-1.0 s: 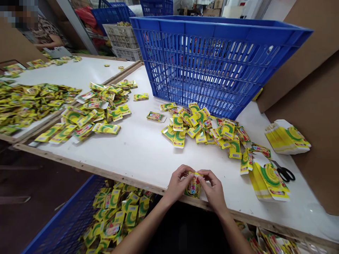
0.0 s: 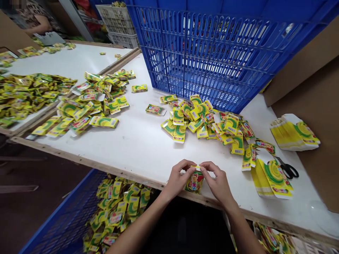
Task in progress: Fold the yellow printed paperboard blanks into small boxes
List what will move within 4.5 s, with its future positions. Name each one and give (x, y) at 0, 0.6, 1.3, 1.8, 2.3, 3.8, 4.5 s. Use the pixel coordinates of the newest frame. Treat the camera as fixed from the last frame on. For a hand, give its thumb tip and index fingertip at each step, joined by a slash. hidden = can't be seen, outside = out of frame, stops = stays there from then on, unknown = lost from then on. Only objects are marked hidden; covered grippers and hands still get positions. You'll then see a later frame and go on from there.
small yellow printed box: (179, 133) (179, 133) (178, 134) (186, 166) (191, 180) hidden hidden
small yellow printed box: (202, 131) (202, 131) (202, 131) (202, 131) (202, 131) (202, 131) (186, 166)
left hand: (195, 168)/(197, 168) (196, 174)/(197, 171) (138, 179)/(141, 173) (183, 167)/(182, 157) (190, 176)/(192, 169) (133, 178)/(134, 174) (187, 165)/(181, 158)
right hand: (202, 169)/(199, 170) (202, 175)/(199, 172) (178, 142)/(177, 138) (199, 171)/(194, 161) (195, 173)/(193, 172) (201, 144)/(201, 139) (189, 189)/(183, 183)

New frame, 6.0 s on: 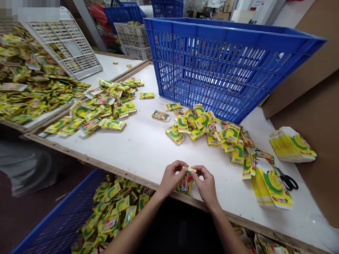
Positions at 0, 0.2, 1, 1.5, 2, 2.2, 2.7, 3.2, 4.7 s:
small yellow printed box: (197, 133) (197, 133) (193, 142) (186, 172) (187, 182) (186, 181) (186, 181) (184, 181) hidden
small yellow printed box: (175, 135) (175, 135) (175, 135) (175, 135) (175, 135) (175, 135) (175, 135) (175, 135) (189, 181)
left hand: (188, 169)/(189, 169) (187, 172)/(188, 171) (150, 170)/(151, 165) (190, 172)/(188, 167) (190, 174)/(189, 173) (188, 174)/(187, 166) (190, 170)/(189, 170) (183, 172)/(185, 171) (190, 176)/(190, 174)
right hand: (192, 171)/(191, 170) (192, 173)/(190, 174) (190, 151)/(191, 146) (197, 175)/(197, 170) (194, 174)/(190, 173) (194, 171)/(192, 165) (192, 171)/(190, 170) (193, 172)/(189, 171) (198, 177)/(197, 174)

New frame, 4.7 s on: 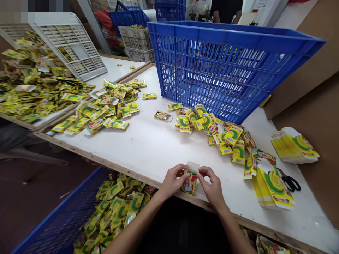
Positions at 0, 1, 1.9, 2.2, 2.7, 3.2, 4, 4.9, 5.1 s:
small yellow printed box: (226, 148) (226, 148) (227, 147) (203, 161) (194, 175) (194, 182) (195, 180) hidden hidden
left hand: (191, 175)/(191, 173) (193, 170)/(194, 170) (129, 171)/(126, 162) (181, 170)/(176, 159) (191, 174)/(190, 163) (195, 173)/(199, 169) (196, 169)/(197, 170) (110, 152)/(110, 146) (99, 115)/(91, 112)
right hand: (198, 175)/(197, 173) (196, 171)/(195, 171) (221, 148)/(234, 140) (208, 165)/(207, 159) (199, 177)/(201, 167) (200, 178)/(197, 178) (200, 170)/(198, 171) (184, 153)/(180, 154) (181, 151)/(178, 152)

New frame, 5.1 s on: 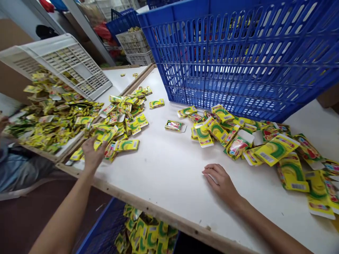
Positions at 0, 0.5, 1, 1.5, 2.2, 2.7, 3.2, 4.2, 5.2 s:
small yellow printed box: hidden hidden (203, 176) (207, 173) (210, 180) (249, 232) (251, 234) (243, 232) hidden
small yellow printed box: hidden hidden (222, 167) (228, 167) (228, 167) (228, 167) (228, 167) (228, 167) (239, 218)
small yellow printed box: hidden hidden (230, 162) (236, 165) stops
small yellow printed box: hidden hidden (194, 201) (198, 212) stops
small yellow printed box: hidden hidden (204, 187) (212, 184) stops
small yellow printed box: hidden (156, 124) (164, 118) (178, 125) (174, 147) stops
small yellow printed box: (175, 126) (175, 126) (175, 126) (188, 126) (190, 133) stops
left hand: (107, 140)/(99, 137) (138, 129)/(134, 124) (191, 138)/(188, 122) (175, 120)/(177, 119) (216, 196)/(222, 185) (254, 233)/(249, 215) (253, 227)/(254, 220) (239, 224)/(238, 209) (249, 226)/(245, 215)
right hand: (207, 174)/(202, 174) (202, 170)/(198, 168) (242, 170)/(237, 165) (246, 170)/(240, 166) (230, 191)/(224, 191) (262, 224)/(254, 215) (261, 226)/(255, 220) (260, 214)/(256, 197) (264, 226)/(259, 221)

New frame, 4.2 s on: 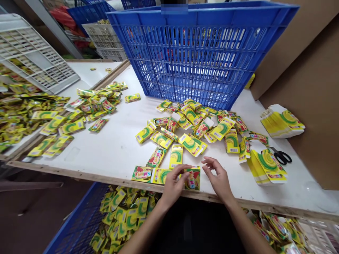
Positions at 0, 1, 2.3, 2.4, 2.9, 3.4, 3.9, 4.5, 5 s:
small yellow printed box: (191, 145) (197, 179) (185, 180) (152, 189) hidden hidden hidden hidden hidden
small yellow printed box: (199, 143) (199, 143) (199, 143) (199, 143) (193, 170) (195, 177) (197, 179) (197, 181) hidden
left hand: (188, 173)/(190, 166) (196, 175)/(195, 170) (182, 173)/(184, 170) (154, 179)/(156, 174) (196, 171)/(187, 158) (198, 172)/(198, 171) (200, 171)/(201, 169) (202, 174)/(203, 172) (135, 188)/(137, 183)
right hand: (204, 167)/(203, 158) (205, 173)/(204, 172) (204, 166)/(202, 162) (199, 155)/(201, 145) (203, 174)/(197, 174) (204, 172)/(200, 171) (203, 173)/(200, 171) (204, 175)/(201, 173) (179, 170)/(177, 169)

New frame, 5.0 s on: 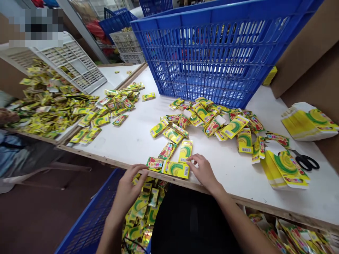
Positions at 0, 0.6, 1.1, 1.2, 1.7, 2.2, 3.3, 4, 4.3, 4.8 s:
small yellow printed box: (176, 169) (189, 163) (202, 167) (204, 171) (204, 174) (202, 176) hidden hidden hidden hidden
small yellow printed box: (155, 164) (155, 164) (155, 164) (155, 164) (155, 164) (155, 164) (160, 166) (189, 171) stops
left hand: (148, 173)/(150, 169) (178, 172)/(177, 164) (202, 167)/(194, 155) (203, 167)/(193, 155) (205, 166)/(204, 159) (207, 166)/(208, 166) (159, 166)/(154, 154) (187, 170)/(186, 159) (188, 167)/(189, 163) (191, 164)/(191, 161)
right hand: (187, 162)/(185, 162) (188, 166)/(188, 162) (212, 168)/(211, 161) (212, 169)/(213, 161) (213, 167)/(211, 160) (211, 169)/(211, 167) (185, 166)/(181, 167) (196, 171)/(194, 166) (196, 165)/(195, 160) (195, 166)/(194, 163)

